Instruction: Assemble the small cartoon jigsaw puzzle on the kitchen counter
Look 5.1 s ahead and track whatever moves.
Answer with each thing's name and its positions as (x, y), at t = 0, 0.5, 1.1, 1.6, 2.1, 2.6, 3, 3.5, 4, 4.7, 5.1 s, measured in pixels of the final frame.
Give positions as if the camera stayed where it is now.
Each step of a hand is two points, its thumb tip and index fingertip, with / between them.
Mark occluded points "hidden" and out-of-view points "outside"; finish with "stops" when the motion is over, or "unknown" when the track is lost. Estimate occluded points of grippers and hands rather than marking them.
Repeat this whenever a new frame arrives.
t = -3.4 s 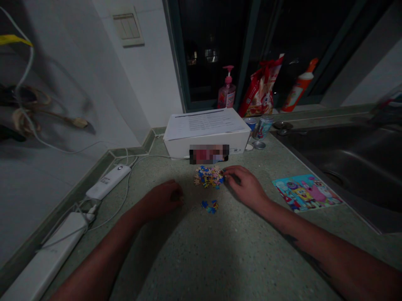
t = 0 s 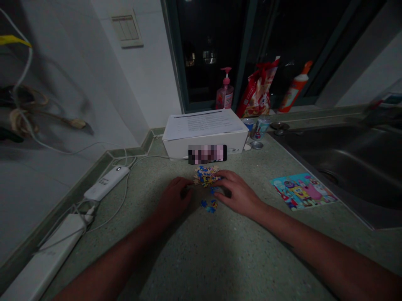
blue jigsaw piece: (214, 191) (209, 196) stops
dark blue patterned jigsaw piece: hidden hidden hidden hidden (196, 180) (193, 186) (194, 195) (193, 195) (194, 196) (197, 199) (199, 202)
left hand: (188, 190)/(193, 185) (188, 190)/(193, 185) (193, 185)/(194, 180) (195, 184)/(194, 181) (191, 182)/(192, 183) (187, 186)/(188, 188) (190, 192)/(190, 197) (191, 197)/(192, 193) (191, 198)/(194, 196) (194, 202)/(196, 200) (198, 206)/(197, 202)
right hand: (216, 193)/(212, 186) (214, 199)/(207, 193) (220, 183)/(215, 181) (227, 174)/(221, 172) (231, 169)/(226, 167) (230, 175)/(225, 173) (229, 176)/(223, 174) (230, 177)/(224, 175) stops

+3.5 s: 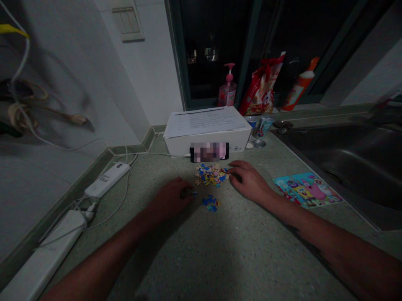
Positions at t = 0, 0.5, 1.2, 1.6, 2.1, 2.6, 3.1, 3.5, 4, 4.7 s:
dark blue patterned jigsaw piece: (194, 193) (196, 194) (198, 198) (201, 200) stops
bright blue jigsaw piece: hidden hidden hidden hidden (229, 175) (233, 177) (231, 181) (231, 181) (231, 182) (221, 183)
left hand: (192, 195)/(193, 191) (193, 196)/(195, 195) (196, 200)/(197, 199) (200, 204)/(199, 201) (182, 174)/(183, 176) (183, 175)/(184, 177) (184, 175)/(184, 178) (184, 175)/(184, 178) (186, 179)/(186, 180) (195, 186)/(198, 180)
right hand: (232, 176)/(226, 174) (231, 178)/(226, 174) (230, 178)/(226, 175) (230, 178)/(226, 175) (231, 178)/(226, 174) (233, 177)/(231, 175) (237, 181)/(232, 175) (235, 182)/(232, 178) (236, 185)/(233, 183) (224, 194)/(221, 193)

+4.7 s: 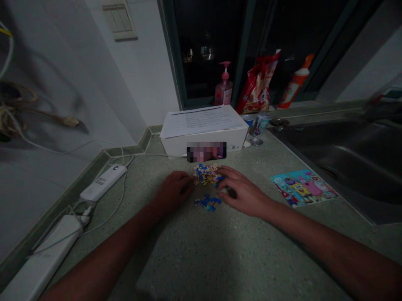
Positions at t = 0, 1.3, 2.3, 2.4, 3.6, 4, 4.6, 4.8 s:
bright blue jigsaw piece: (219, 182) (217, 201) stops
left hand: (192, 186)/(195, 180) (190, 190)/(192, 190) (189, 192)/(192, 189) (190, 192)/(192, 189) (188, 183)/(189, 184) stops
right hand: (222, 194)/(219, 192) (230, 177)/(225, 175) (230, 178)/(226, 175) (230, 178)/(226, 175) (228, 178)/(223, 173) (226, 175)/(219, 170) (228, 175)/(225, 172) (228, 176)/(225, 172)

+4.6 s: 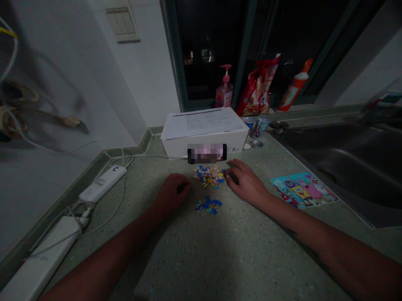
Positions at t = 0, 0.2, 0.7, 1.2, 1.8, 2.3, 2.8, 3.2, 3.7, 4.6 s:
red and white jigsaw piece: hidden hidden hidden hidden (225, 177) (217, 187) (208, 193) (202, 188) (205, 198) (213, 222)
left hand: (188, 186)/(189, 186) (188, 185)/(189, 186) (188, 186)/(190, 186) (189, 186)/(190, 187) (188, 186)/(190, 187) (198, 193)/(199, 185) (204, 199)/(207, 191) (199, 191)/(200, 186) (202, 199)/(204, 195) (204, 205)/(208, 201)
right hand: (228, 177)/(225, 174) (229, 177)/(225, 174) (228, 177)/(225, 173) (228, 178)/(227, 174) (229, 178)/(227, 177) (219, 184)/(217, 183) (211, 196)/(211, 194) (223, 181)/(219, 180) (230, 178)/(224, 173) (227, 176)/(224, 171)

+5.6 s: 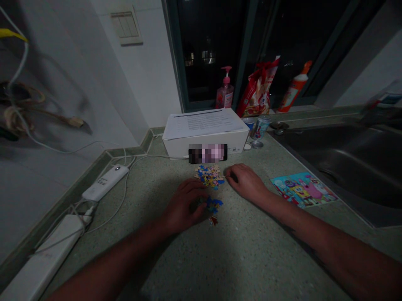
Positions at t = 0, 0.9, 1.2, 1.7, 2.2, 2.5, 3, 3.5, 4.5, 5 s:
blue and yellow jigsaw piece: hidden hidden (217, 179) (208, 189) (207, 190) (202, 186) (200, 185) (204, 191) (206, 215) (206, 215)
left hand: (205, 204)/(211, 199) (205, 200)/(209, 195) (203, 196)/(206, 190) (206, 196)/(207, 189) (206, 194)/(207, 189) (201, 190)/(200, 184) (197, 188)/(198, 183) (204, 195)/(203, 189) (186, 179)/(188, 184) (188, 180)/(190, 184)
right hand: (229, 176)/(227, 177) (227, 175)/(221, 173) (222, 178)/(219, 179) (210, 191)/(211, 190) (210, 192)/(212, 193) (220, 180)/(218, 180) (228, 178)/(224, 179) (228, 178)/(224, 178) (228, 180)/(225, 180) (224, 177)/(221, 177)

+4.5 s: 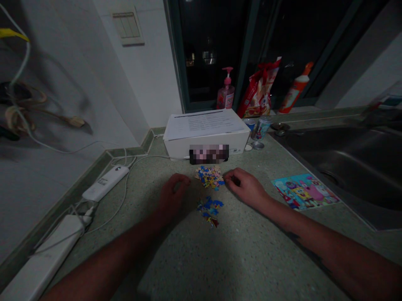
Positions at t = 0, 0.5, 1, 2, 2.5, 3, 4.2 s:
yellow patterned jigsaw piece: hidden hidden hidden hidden hidden (220, 184) (210, 194)
left hand: (186, 180)/(188, 185) (189, 181)/(190, 185) (189, 181)/(191, 185) (190, 182)/(192, 185) (190, 182)/(192, 185) (190, 182)/(192, 185) (206, 198)/(208, 191)
right hand: (229, 180)/(225, 181) (225, 178)/(222, 178) (224, 184)/(221, 180) (225, 179)/(220, 176) (224, 180)/(221, 179) (222, 184)/(220, 180) (216, 195)/(213, 196)

